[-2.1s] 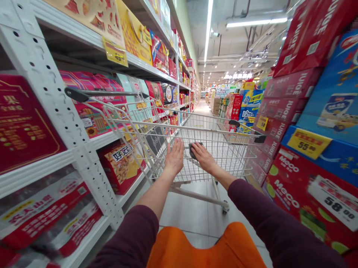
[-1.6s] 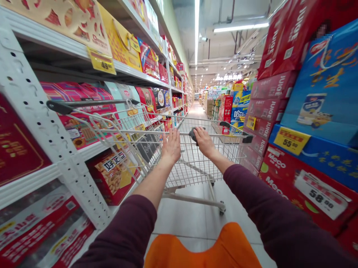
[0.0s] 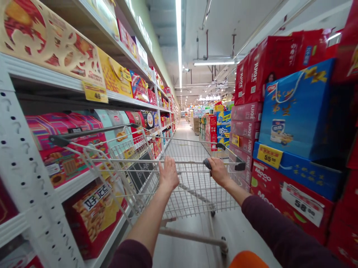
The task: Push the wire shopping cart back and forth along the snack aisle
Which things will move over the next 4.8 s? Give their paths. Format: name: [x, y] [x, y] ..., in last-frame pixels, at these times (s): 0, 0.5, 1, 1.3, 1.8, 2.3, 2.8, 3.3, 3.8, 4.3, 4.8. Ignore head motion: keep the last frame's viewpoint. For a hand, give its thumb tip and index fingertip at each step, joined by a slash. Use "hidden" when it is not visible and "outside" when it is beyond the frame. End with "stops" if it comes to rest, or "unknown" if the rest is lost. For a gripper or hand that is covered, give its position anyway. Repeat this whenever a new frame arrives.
dark gray cleaning cloth: [208, 164] [227, 161] [231, 162] [213, 162] [211, 162] [219, 166] [217, 163] [198, 162] [176, 163] [173, 164] [154, 163]
left hand: [174, 174]/[173, 159] [179, 175]/[174, 158] [186, 176]/[185, 160] [194, 177]/[193, 160] [201, 174]/[202, 158] [220, 165]/[217, 159] [213, 162]/[215, 160] [200, 164]/[201, 161] [189, 165]/[191, 159] [172, 165]/[175, 159] [156, 165]/[159, 159]
right hand: [212, 166]/[206, 160] [232, 165]/[227, 158] [236, 164]/[229, 159] [218, 165]/[211, 159] [216, 164]/[211, 159] [218, 172]/[217, 157] [231, 172]/[227, 160] [221, 175]/[218, 159] [200, 176]/[198, 160] [190, 176]/[186, 162] [196, 176]/[190, 162]

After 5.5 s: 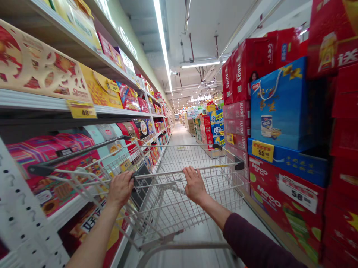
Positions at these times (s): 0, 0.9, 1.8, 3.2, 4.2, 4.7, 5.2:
dark gray cleaning cloth: [132, 177] [146, 180] [174, 179] [189, 174] [226, 170] [201, 166] [211, 169]
left hand: [132, 179]/[134, 174] [162, 176]/[164, 170] [189, 172]/[190, 166] [185, 172]/[183, 165] [194, 176]/[189, 166] [212, 172]/[211, 162] [212, 171]/[214, 164]
right hand: [188, 185]/[183, 170] [187, 186]/[184, 170] [203, 181]/[199, 167] [191, 172]/[187, 167] [231, 167]/[226, 160] [208, 174]/[205, 163] [221, 177]/[217, 163]

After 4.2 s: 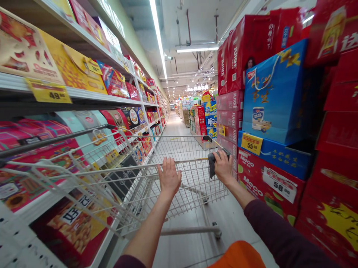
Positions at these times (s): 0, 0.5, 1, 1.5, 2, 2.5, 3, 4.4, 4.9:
dark gray cleaning cloth: [212, 163] [186, 159] [197, 162] [172, 164] [150, 166] [137, 169] [95, 173] [145, 166] [158, 164]
left hand: [178, 170]/[173, 159] [196, 166]/[197, 155] [197, 164]/[199, 157] [170, 168]/[175, 160] [147, 170]/[153, 162] [133, 172]/[140, 164] [92, 177]/[98, 168] [144, 170]/[148, 162] [157, 168]/[161, 160]
right hand: [217, 161]/[213, 153] [193, 168]/[191, 157] [205, 171]/[203, 156] [190, 176]/[185, 162] [178, 178]/[174, 164] [171, 176]/[167, 162] [178, 176]/[174, 164] [181, 173]/[178, 159] [185, 175]/[182, 160]

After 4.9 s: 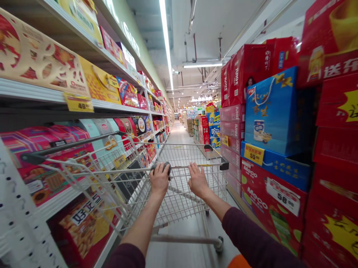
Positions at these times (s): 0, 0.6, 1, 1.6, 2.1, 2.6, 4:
dark gray cleaning cloth: [166, 168] [177, 166] [185, 164] [182, 173] [210, 170] [208, 171] [181, 172]
left hand: [165, 172]/[169, 165] [178, 173]/[182, 165] [186, 173]/[188, 164] [167, 175]/[171, 165] [168, 178]/[170, 165] [169, 177]/[170, 165] [179, 171]/[181, 166]
right hand: [191, 180]/[188, 167] [193, 179]/[189, 165] [193, 177]/[190, 165] [186, 170]/[181, 164] [216, 168]/[210, 160] [215, 168]/[209, 161] [194, 180]/[188, 168]

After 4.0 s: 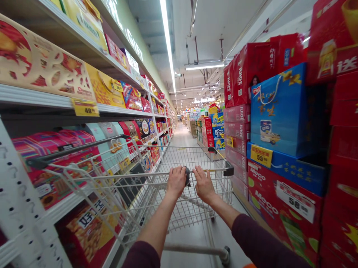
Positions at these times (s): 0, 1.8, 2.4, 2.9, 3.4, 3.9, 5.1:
dark gray cleaning cloth: [186, 175] hidden [153, 177] [174, 174] [184, 169] [181, 177] [203, 178]
right hand: [199, 183]/[193, 170] [191, 186]/[186, 173] [190, 188]/[184, 173] [190, 185]/[185, 171] [192, 178]/[185, 168] [186, 177]/[181, 169] [210, 173]/[203, 167]

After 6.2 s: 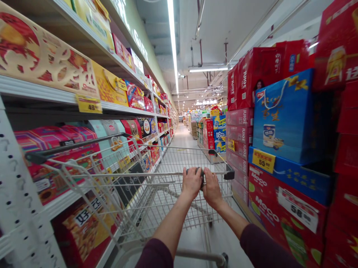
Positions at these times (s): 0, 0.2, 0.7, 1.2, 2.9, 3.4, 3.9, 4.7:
dark gray cleaning cloth: [200, 177] [193, 177] [160, 178] [137, 175] hidden hidden [187, 170] [209, 184]
left hand: [199, 175]/[202, 169] [192, 176]/[195, 171] [157, 178]/[161, 171] [135, 178]/[138, 171] unknown
right hand: [206, 184]/[202, 170] [209, 187]/[203, 173] [208, 186]/[202, 173] [199, 187]/[192, 173] [206, 174]/[203, 161] [202, 179]/[199, 168] [184, 179]/[184, 168] [213, 178]/[207, 173]

